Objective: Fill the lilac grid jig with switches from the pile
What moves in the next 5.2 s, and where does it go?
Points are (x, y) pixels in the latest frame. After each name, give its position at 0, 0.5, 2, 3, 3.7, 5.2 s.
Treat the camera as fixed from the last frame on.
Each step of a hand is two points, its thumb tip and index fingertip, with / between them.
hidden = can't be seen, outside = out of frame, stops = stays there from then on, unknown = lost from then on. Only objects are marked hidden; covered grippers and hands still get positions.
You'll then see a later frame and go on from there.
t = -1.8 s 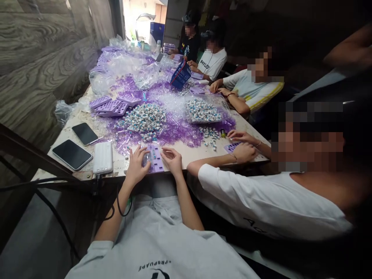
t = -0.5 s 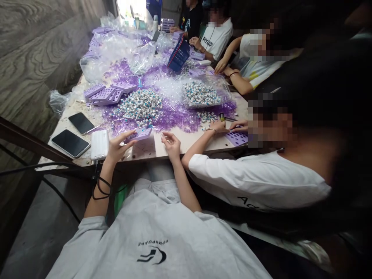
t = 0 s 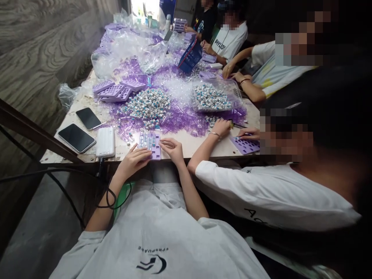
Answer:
left hand: (149, 160)/(153, 154) (154, 147)/(155, 146) (147, 141)/(149, 138) (150, 146)/(155, 142) stops
right hand: (159, 145)/(161, 142) (163, 141)/(165, 139) (157, 141)/(158, 139) (153, 144)/(153, 140) (156, 145)/(150, 141) (161, 117)/(157, 114)

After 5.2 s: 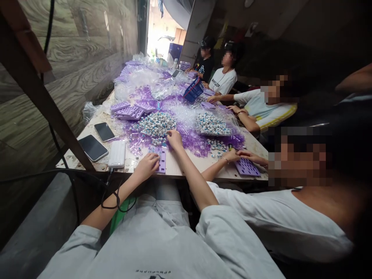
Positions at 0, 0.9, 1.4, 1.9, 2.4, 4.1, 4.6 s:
left hand: (158, 162)/(162, 159) (154, 159)/(157, 152) stops
right hand: (169, 135)/(165, 133) (159, 165)/(158, 163) stops

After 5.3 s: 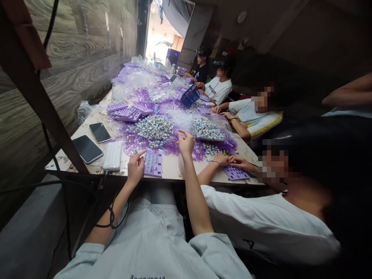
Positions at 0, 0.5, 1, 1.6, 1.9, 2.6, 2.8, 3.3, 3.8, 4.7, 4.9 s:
left hand: (143, 157)/(146, 151) (140, 166)/(144, 165) (143, 163)/(148, 163) (151, 171)/(156, 162) (143, 166)/(148, 165) (145, 165)/(145, 163) (138, 164)/(140, 160) (141, 170)/(145, 164) (141, 172)/(146, 165) (152, 159)/(156, 155) (156, 159)/(161, 156)
right hand: (179, 133)/(178, 130) (170, 144)/(168, 142) (176, 144)/(174, 141) (165, 162)/(164, 160) (164, 163)/(163, 160) (159, 164)/(158, 161) (151, 163)/(149, 161) (148, 165)/(145, 163) (148, 166)/(144, 166) (170, 138)/(168, 134) (167, 136)/(167, 135)

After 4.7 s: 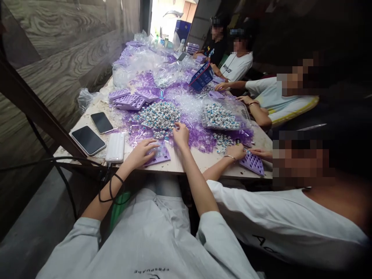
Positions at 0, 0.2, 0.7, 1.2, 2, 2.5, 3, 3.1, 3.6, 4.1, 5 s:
left hand: (155, 152)/(160, 147) (160, 152)/(165, 148) (158, 154)/(159, 150) (157, 155)/(157, 148) (157, 155)/(156, 149) (157, 155)/(157, 149) (159, 154)/(159, 148) (159, 153)/(159, 147) (160, 153)/(161, 147) (159, 153)/(161, 147) (152, 163)/(154, 158)
right hand: (176, 129)/(174, 124) (172, 126)/(172, 125) (171, 135)/(173, 132) (159, 166)/(158, 161) (157, 164)/(153, 163) (157, 165)/(154, 163) (167, 148)/(168, 147) (180, 138)/(178, 136) (188, 125)/(186, 121) (181, 121)/(183, 121) (159, 160)/(159, 157)

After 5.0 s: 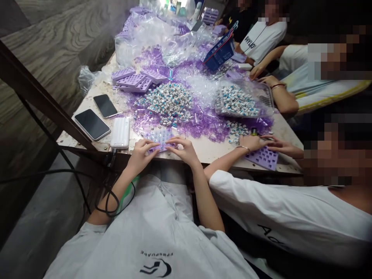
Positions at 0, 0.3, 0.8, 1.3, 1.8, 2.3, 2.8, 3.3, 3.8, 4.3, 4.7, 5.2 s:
left hand: (158, 150)/(160, 145) (159, 150)/(161, 146) (159, 151)/(161, 148) (157, 151)/(160, 149) (158, 151)/(160, 148) (159, 154)/(159, 148) (159, 153)/(160, 147) (159, 153)/(161, 149) (148, 135)/(154, 120) (160, 144)/(163, 135) stops
right hand: (166, 148)/(165, 144) (166, 147)/(165, 144) (167, 147)/(165, 144) (165, 150)/(161, 146) (167, 149)/(162, 146) (167, 149)/(161, 145) (167, 148)/(162, 146) (168, 150)/(162, 146) (178, 121)/(175, 118) (178, 125)/(177, 122) (182, 125)/(180, 122) (184, 129)/(183, 129)

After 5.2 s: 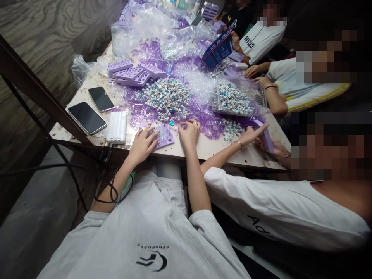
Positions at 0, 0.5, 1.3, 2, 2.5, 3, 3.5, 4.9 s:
left hand: (157, 140)/(160, 131) (157, 140)/(160, 131) (154, 140)/(161, 136) (156, 141)/(161, 137) (158, 145)/(161, 137) (158, 144)/(161, 138) (156, 141)/(159, 136) (186, 134)/(195, 132)
right hand: (182, 126)/(180, 125) (184, 127)/(183, 126) (176, 137)/(175, 136) (170, 148)/(167, 146) (168, 147)/(166, 146) (167, 147)/(166, 143) (198, 135)/(197, 129) (169, 164)/(166, 158)

